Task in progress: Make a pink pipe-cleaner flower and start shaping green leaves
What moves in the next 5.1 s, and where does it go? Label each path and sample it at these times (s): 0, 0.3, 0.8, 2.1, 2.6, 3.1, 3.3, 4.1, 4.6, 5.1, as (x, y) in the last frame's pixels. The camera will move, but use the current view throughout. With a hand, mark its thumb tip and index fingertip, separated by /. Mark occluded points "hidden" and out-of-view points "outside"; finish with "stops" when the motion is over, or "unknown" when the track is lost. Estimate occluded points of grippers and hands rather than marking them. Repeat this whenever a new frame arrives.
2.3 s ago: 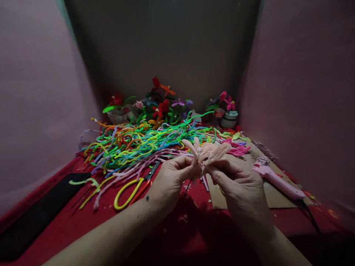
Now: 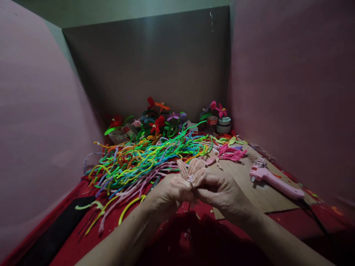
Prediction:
pale pink pipe-cleaner flower: (191, 176) (190, 173) (186, 162) (196, 162) (197, 163) (193, 166) (191, 166) (198, 176) (202, 186) (199, 180)
left hand: (192, 202)/(193, 197) (196, 193)/(199, 177) (191, 177)/(188, 175) (200, 178)/(198, 174) (202, 174)/(205, 172) (199, 183)/(197, 193) (195, 179)/(193, 192) (194, 181)/(198, 183) (196, 191)/(206, 194) (193, 182)/(195, 192)
right hand: (194, 191)/(189, 193) (193, 185)/(190, 194) (188, 174)/(179, 171) (196, 177)/(200, 176) (199, 181)/(192, 174) (192, 184)/(187, 195) (188, 182)/(182, 186) (197, 159)/(199, 159) (188, 170)/(191, 175) (206, 171)/(205, 179)

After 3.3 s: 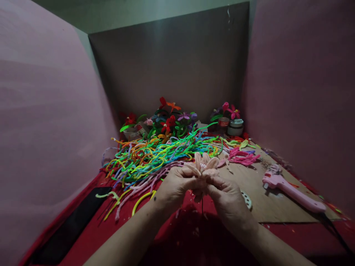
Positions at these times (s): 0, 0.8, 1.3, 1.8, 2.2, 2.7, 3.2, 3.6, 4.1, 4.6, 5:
pale pink pipe-cleaner flower: (202, 168) (210, 177) (213, 188) (210, 182) (208, 175) (209, 174) (207, 172) (217, 194) (210, 177) (212, 182) (210, 176)
left hand: (206, 180)/(204, 193) (205, 182)/(209, 184) (206, 192)/(216, 196) (204, 184)/(206, 193) (205, 183)/(206, 190) (208, 184)/(212, 193) (206, 181)/(211, 190) (216, 197)/(220, 204) (210, 187)/(215, 199) (213, 191)/(218, 201) (215, 187)/(219, 199)
right hand: (199, 183)/(193, 185) (210, 161)/(211, 162) (200, 171)/(203, 176) (217, 173)/(217, 181) (229, 192)/(219, 184) (220, 196)/(215, 179) (216, 172)/(207, 161) (208, 172)/(206, 171) (219, 197)/(216, 190) (223, 195)/(216, 193) (226, 189)/(217, 185)

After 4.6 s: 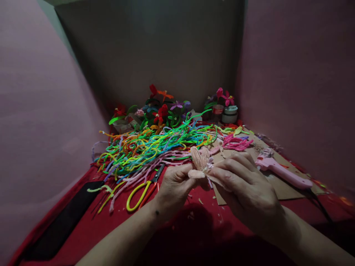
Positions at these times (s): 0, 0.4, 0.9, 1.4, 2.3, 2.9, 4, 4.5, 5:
pale pink pipe-cleaner flower: (204, 167) (202, 162) (205, 167) (202, 166) (188, 151) (175, 144) (186, 151) (189, 155) (191, 156)
green floral tape roll: (232, 184) (232, 184) (232, 184) (232, 181) (232, 179) (196, 155) (196, 155) (200, 164) (205, 174)
left hand: (205, 176)/(210, 186) (207, 172)/(210, 183) (207, 175)/(211, 180) (204, 175)/(207, 170) (193, 157)/(193, 153) (182, 150)/(183, 146) (192, 156)/(196, 158) (199, 160)/(199, 167) (197, 162)/(198, 171)
right hand: (214, 179)/(207, 178) (218, 172)/(208, 169) (214, 167)/(208, 171) (215, 169)/(209, 167) (230, 182)/(221, 167) (192, 159)/(189, 145) (199, 156)/(199, 161) (195, 158)/(193, 160) (196, 157)/(197, 179)

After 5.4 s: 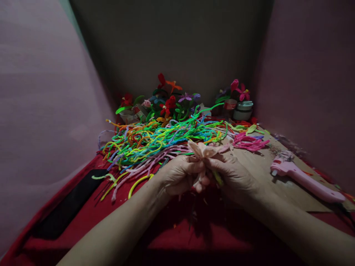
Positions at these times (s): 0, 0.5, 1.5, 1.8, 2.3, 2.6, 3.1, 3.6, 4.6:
pale pink pipe-cleaner flower: (203, 153) (209, 148) (208, 147) (208, 147) (206, 146) (205, 147) (208, 149) (205, 148) (203, 150)
left hand: (208, 165)/(208, 171) (212, 163)/(202, 150) (208, 157)/(207, 156) (209, 154)/(208, 158) (205, 154)/(202, 157) (205, 158)/(203, 162) (206, 157)/(207, 163) (204, 155)/(199, 154) (204, 153)/(200, 165)
right hand: (204, 160)/(197, 168) (208, 151)/(204, 141) (208, 151)/(203, 146) (207, 152)/(202, 149) (207, 155)/(207, 161) (205, 159)/(207, 165) (207, 159)/(203, 154) (206, 157)/(206, 158) (205, 161)/(203, 164)

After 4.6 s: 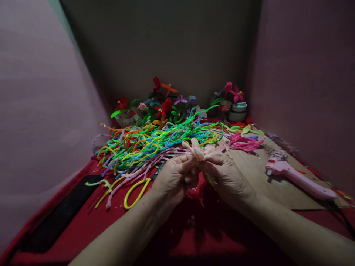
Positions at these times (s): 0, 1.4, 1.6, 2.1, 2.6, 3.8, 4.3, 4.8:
pale pink pipe-cleaner flower: (198, 152) (204, 151) (203, 151) (204, 151) (204, 151) (206, 149) (207, 150) (211, 148)
green floral tape roll: (210, 178) (211, 176) (211, 175) (212, 173) (212, 173) hidden (215, 171) (218, 171)
left hand: (199, 155)/(196, 167) (199, 161)/(200, 159) (200, 159)/(200, 159) (203, 159)/(202, 170) (199, 160)/(201, 166) (203, 159)/(203, 168) (202, 162)/(203, 170) (204, 161)/(203, 172)
right hand: (200, 163)/(198, 167) (202, 160)/(202, 161) (203, 158)/(203, 159) (201, 159)/(199, 151) (203, 156)/(205, 154) unknown

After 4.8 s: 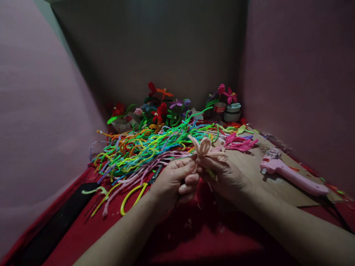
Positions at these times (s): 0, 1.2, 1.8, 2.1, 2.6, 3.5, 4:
left hand: (197, 164)/(197, 174) (197, 168)/(197, 173) (192, 159)/(194, 168) (196, 162)/(196, 172) (194, 159)/(196, 168) (195, 160)/(196, 171) (196, 167)/(195, 175)

